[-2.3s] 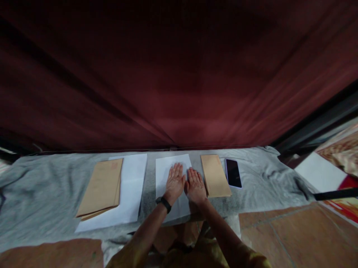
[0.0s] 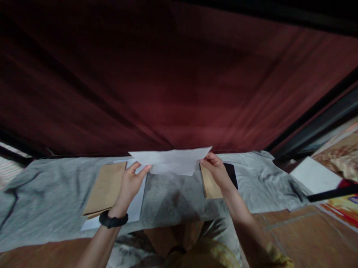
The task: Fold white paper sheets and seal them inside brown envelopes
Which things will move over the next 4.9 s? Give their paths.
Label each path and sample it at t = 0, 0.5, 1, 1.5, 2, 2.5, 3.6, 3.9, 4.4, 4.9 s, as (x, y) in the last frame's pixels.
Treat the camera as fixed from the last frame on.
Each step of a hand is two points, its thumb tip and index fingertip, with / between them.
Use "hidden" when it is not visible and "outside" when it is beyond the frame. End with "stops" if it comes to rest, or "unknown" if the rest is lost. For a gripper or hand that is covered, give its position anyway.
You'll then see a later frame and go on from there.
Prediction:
white paper sheet: (171, 161) (173, 191) (175, 193) (174, 193) (175, 193) (176, 184) (175, 179) stops
left hand: (150, 167)/(148, 168) (153, 194)/(160, 191) (171, 195)/(176, 186) (161, 196)/(161, 184) (147, 222)/(164, 204) (159, 202)/(160, 200) (161, 183)/(159, 188) (161, 182)/(158, 185) stops
right hand: (201, 160)/(201, 160) (197, 194)/(190, 192) (194, 210)/(187, 196) (194, 210)/(187, 196) (192, 210)/(188, 198) (194, 196)/(191, 195) (192, 182)/(194, 184) (192, 181)/(195, 183) (191, 180)/(194, 181) (177, 183)/(178, 174)

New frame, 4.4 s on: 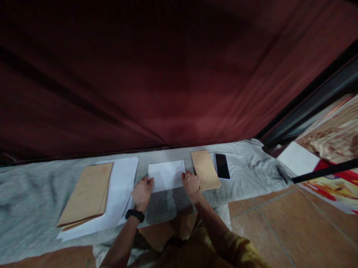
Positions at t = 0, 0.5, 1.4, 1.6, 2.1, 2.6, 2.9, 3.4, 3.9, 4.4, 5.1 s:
white paper sheet: (167, 176) (166, 175) (166, 175) (166, 176) (167, 175) (167, 175) (166, 176) (165, 175) (167, 176) (167, 180) (170, 183)
left hand: (152, 180)/(149, 182) (152, 179)/(149, 183) (173, 175)/(170, 166) (170, 175)/(165, 166) (165, 174)/(159, 165) (163, 176)/(160, 166) (164, 174)/(159, 166) (157, 182)/(151, 172) (171, 194)/(171, 183) (163, 196)/(166, 184) (155, 210)/(167, 198)
right hand: (184, 175)/(187, 175) (169, 179)/(170, 169) (173, 179)/(173, 169) (172, 179)/(172, 169) (173, 178)/(177, 168) (167, 172)/(172, 162) (168, 172)/(171, 162) (174, 170)/(178, 160) (177, 165)/(177, 160) (182, 171)/(181, 171) (180, 188)/(174, 186)

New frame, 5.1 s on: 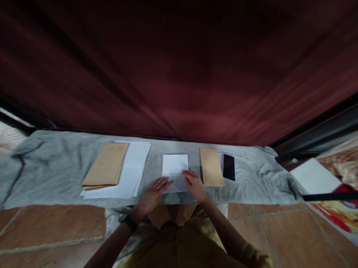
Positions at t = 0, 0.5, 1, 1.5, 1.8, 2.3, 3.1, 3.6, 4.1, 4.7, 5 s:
white paper sheet: (176, 172) (176, 175) (176, 175) (175, 174) (176, 171) (176, 168) (176, 166) stops
left hand: (159, 192)/(172, 184) (164, 195)/(172, 187) (164, 195)/(173, 187) (164, 194)/(171, 187) (163, 184)/(165, 184) (164, 172)/(164, 176) (163, 173)/(163, 169) (164, 169)/(164, 167) stops
right hand: (185, 178)/(180, 175) (166, 175)/(162, 170) (170, 161)/(167, 154) (178, 193)/(175, 183) (187, 187)/(184, 184) (189, 174)/(188, 174) (187, 170)/(189, 171) (189, 166)/(189, 167) (188, 169)/(187, 171) (188, 168)/(190, 167) (188, 168)/(191, 166)

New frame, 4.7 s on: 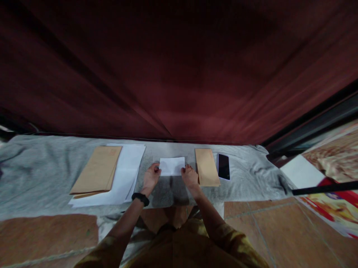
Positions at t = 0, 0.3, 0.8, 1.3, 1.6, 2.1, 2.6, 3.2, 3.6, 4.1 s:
left hand: (160, 171)/(160, 166) (160, 170)/(160, 166) (160, 170)/(161, 166) (161, 172)/(160, 164) (160, 172)/(162, 167) (159, 173)/(160, 166) (165, 182)/(169, 178) (166, 191)/(171, 181) stops
right hand: (184, 169)/(186, 168) (184, 170)/(187, 167) (177, 170)/(178, 163) (175, 175)/(175, 167) (175, 176)/(175, 168) (172, 182)/(170, 173) (171, 185)/(169, 176) (173, 185)/(169, 176) (176, 186)/(173, 177) (181, 187)/(181, 176)

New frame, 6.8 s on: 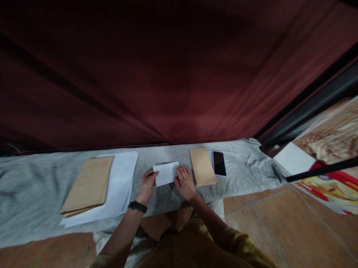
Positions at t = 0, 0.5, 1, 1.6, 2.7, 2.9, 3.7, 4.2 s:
white paper sheet: (166, 173) (168, 165) (163, 180) stops
left hand: (159, 172)/(156, 172) (156, 170)/(156, 171) (153, 178)/(153, 172) (162, 188)/(162, 176) (175, 201)/(173, 187) (176, 201)/(173, 187) (171, 192)/(172, 180) (162, 183)/(159, 171)
right hand: (175, 180)/(175, 170) (174, 169)/(169, 167) (179, 177)/(179, 172) (165, 194)/(162, 185) (176, 194)/(172, 184) (175, 188)/(172, 179) stops

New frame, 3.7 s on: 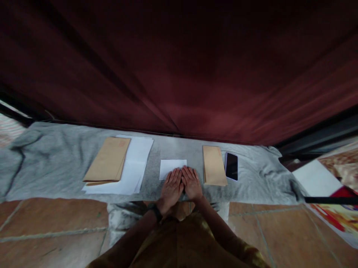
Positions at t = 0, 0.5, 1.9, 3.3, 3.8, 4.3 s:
left hand: (180, 184)/(182, 172) (172, 173)/(171, 161) (165, 195)/(164, 180) (180, 190)/(179, 178) (178, 175)/(179, 165) (167, 176)/(165, 165)
right hand: (183, 179)/(181, 170) (183, 178)/(182, 169) (183, 189)/(182, 178) (182, 175)/(180, 167) stops

